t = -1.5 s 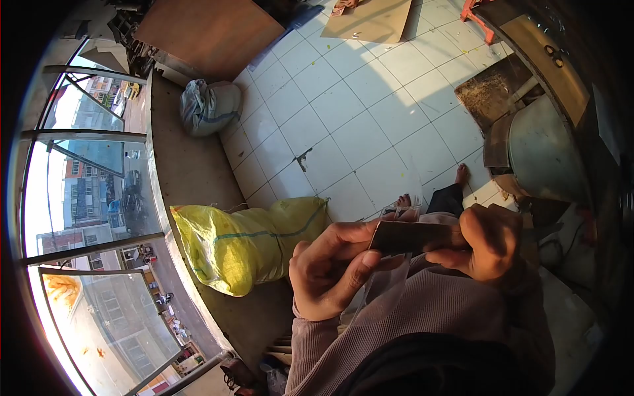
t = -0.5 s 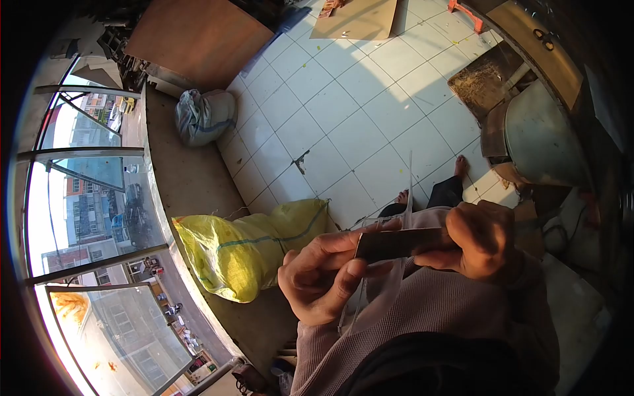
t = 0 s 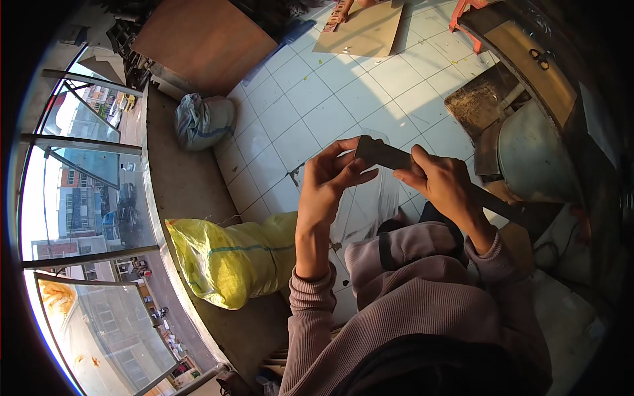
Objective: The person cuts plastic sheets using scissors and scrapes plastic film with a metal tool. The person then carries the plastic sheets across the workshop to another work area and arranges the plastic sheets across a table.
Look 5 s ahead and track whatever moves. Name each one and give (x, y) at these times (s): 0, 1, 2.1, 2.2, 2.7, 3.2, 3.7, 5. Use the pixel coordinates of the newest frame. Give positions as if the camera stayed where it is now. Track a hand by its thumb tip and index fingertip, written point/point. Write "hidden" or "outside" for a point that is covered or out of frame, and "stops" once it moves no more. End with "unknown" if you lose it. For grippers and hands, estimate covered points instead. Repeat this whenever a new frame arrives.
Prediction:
dark steel ruler: (444, 181) (456, 101) (422, 210) (423, 212) (437, 222) (439, 227) (484, 223) (606, 187)
small clear plastic sleeve: (374, 193) (420, 136) (383, 126) (383, 127) (385, 133) (387, 130) (436, 132) (580, 111)
left hand: (362, 159)/(366, 143) (388, 176)/(392, 148) (364, 194)/(358, 148) (364, 195)/(359, 148) (367, 208)/(359, 156) (365, 217)/(354, 159) (402, 185)/(387, 134) (570, 68)/(567, 70)
right hand: (399, 173)/(420, 167) (443, 112)/(448, 113) (400, 217)/(390, 183) (400, 220)/(390, 186) (405, 232)/(396, 198) (404, 239)/(395, 203) (423, 219)/(428, 180) (604, 130)/(605, 108)

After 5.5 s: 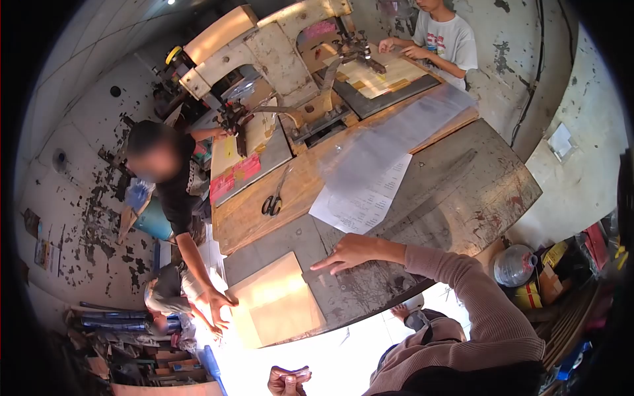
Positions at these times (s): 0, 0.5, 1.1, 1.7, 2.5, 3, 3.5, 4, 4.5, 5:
dark steel ruler: (416, 208) (383, 214) stops
small clear plastic sleeve: (342, 366) (346, 352) (358, 384) outside (411, 378) (431, 300) (419, 284) (374, 316) (286, 362) (272, 360)
left hand: (291, 374)/(292, 379) (310, 366)/(311, 365) outside/(315, 392) outside (388, 366)/(389, 363) (401, 289)/(406, 286) (394, 276)/(399, 270) (372, 313)/(361, 317) (283, 362)/(286, 360) (276, 364)/(276, 360)
right hand: (335, 275)/(314, 267) (351, 334)/(325, 320) (389, 377)/(383, 380) outside/(389, 384) (399, 372)/(400, 362) (416, 288)/(417, 280) (406, 272)/(407, 263) (374, 315)/(363, 306) (284, 357)/(283, 354) (276, 357)/(270, 353)

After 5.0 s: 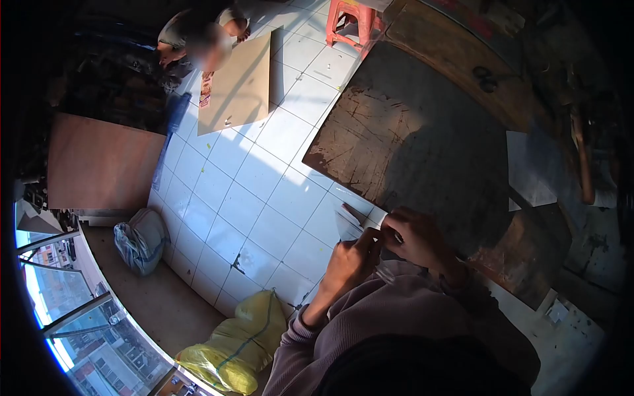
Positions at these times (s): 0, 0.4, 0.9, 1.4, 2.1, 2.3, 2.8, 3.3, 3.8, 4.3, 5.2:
small clear plastic sleeve: (374, 234) (358, 224) (285, 230) (177, 148) (190, 5) outside outside outside hidden hidden hidden
left hand: (377, 243)/(377, 236) (370, 244)/(369, 236) (308, 248)/(306, 240) (195, 148)/(194, 143) (195, 6)/(197, 6) outside outside outside unknown
right hand: (389, 236)/(389, 227) (378, 234)/(381, 227) (299, 241)/(307, 237) (185, 135)/(189, 130) outside outside outside outside unknown

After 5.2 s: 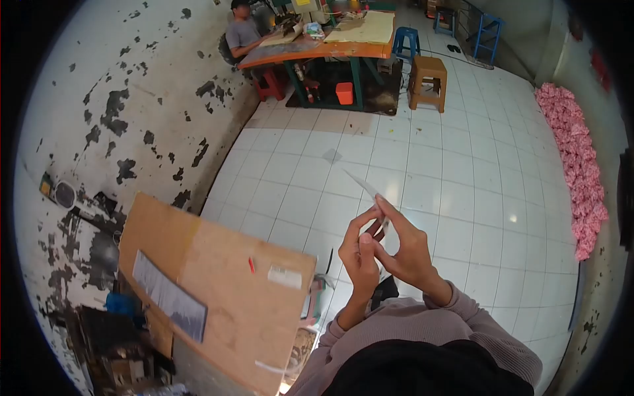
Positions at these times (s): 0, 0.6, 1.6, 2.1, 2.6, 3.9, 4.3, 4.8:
small clear plastic sleeve: (372, 196) (289, 67) (235, 38) (233, 37) (237, 34) (239, 44) (242, 43) (251, 24)
left hand: (363, 228)/(374, 212) (272, 58)/(272, 60) (228, 33)/(229, 34) (230, 32)/(231, 32) (236, 38)/(236, 35) (236, 42)/(239, 43) (237, 43)/(240, 44) (256, 40)/(258, 40)
right hand: (377, 235)/(384, 201) (296, 41)/(291, 45) (238, 32)/(238, 35) (233, 32)/(232, 35) (235, 32)/(236, 34) (228, 47)/(230, 49) (226, 44)/(229, 38) (255, 49)/(260, 47)

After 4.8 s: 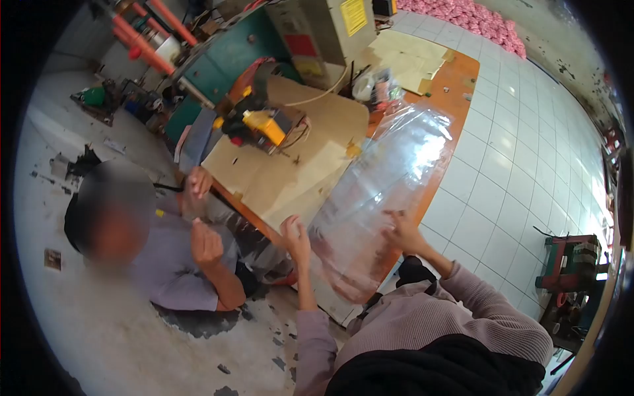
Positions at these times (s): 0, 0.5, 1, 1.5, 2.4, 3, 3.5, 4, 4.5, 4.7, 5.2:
stack of clear plastic sheets: (381, 196) (396, 173) (398, 180) (400, 175) (446, 263) (565, 318) (588, 314) (596, 272) (564, 255) (539, 276) (471, 305)
long shiny steel ruler: hidden hidden hidden hidden (439, 284) (550, 334) hidden (607, 285) (606, 263) (603, 259) (551, 196)
left hand: (300, 221)/(297, 217) (382, 140)/(373, 133) (396, 139)/(389, 135) (409, 136)/(404, 132) (505, 253)/(496, 236) (589, 322)/(591, 310) unknown
right hand: (383, 230)/(386, 212) (423, 166)/(429, 166) (425, 153)/(428, 153) (433, 144)/(430, 145) (489, 276)/(484, 261) (582, 333)/(577, 329) unknown

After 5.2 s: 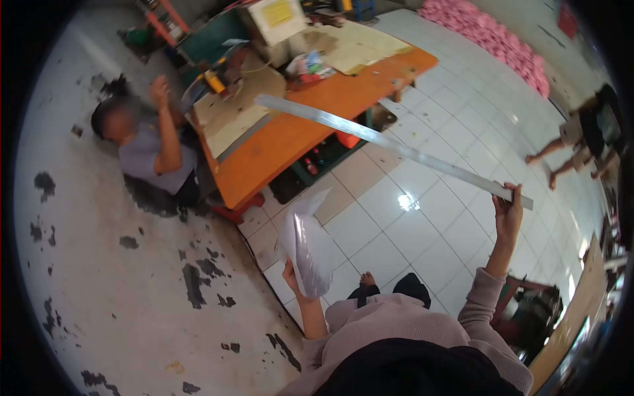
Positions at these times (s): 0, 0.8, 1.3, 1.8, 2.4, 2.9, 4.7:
stack of clear plastic sheets: (307, 247) (270, 198) (320, 163) (411, 232) (518, 309) (544, 263) (514, 387)
long shiny steel ruler: (396, 147) (292, 121) (292, 121) (292, 121) (292, 121) hidden hidden
left hand: (287, 261)/(296, 246) (256, 211)/(258, 204) (295, 163)/(308, 158) (395, 198)/(409, 207) (544, 307)/(549, 320) (545, 254)/(548, 268) (543, 385)/(538, 385)
right hand: (521, 187)/(506, 186) (346, 74)/(343, 79) (349, 181)/(355, 162) (375, 283)/(383, 272) (436, 332)/(430, 322) (490, 329)/(484, 307) outside

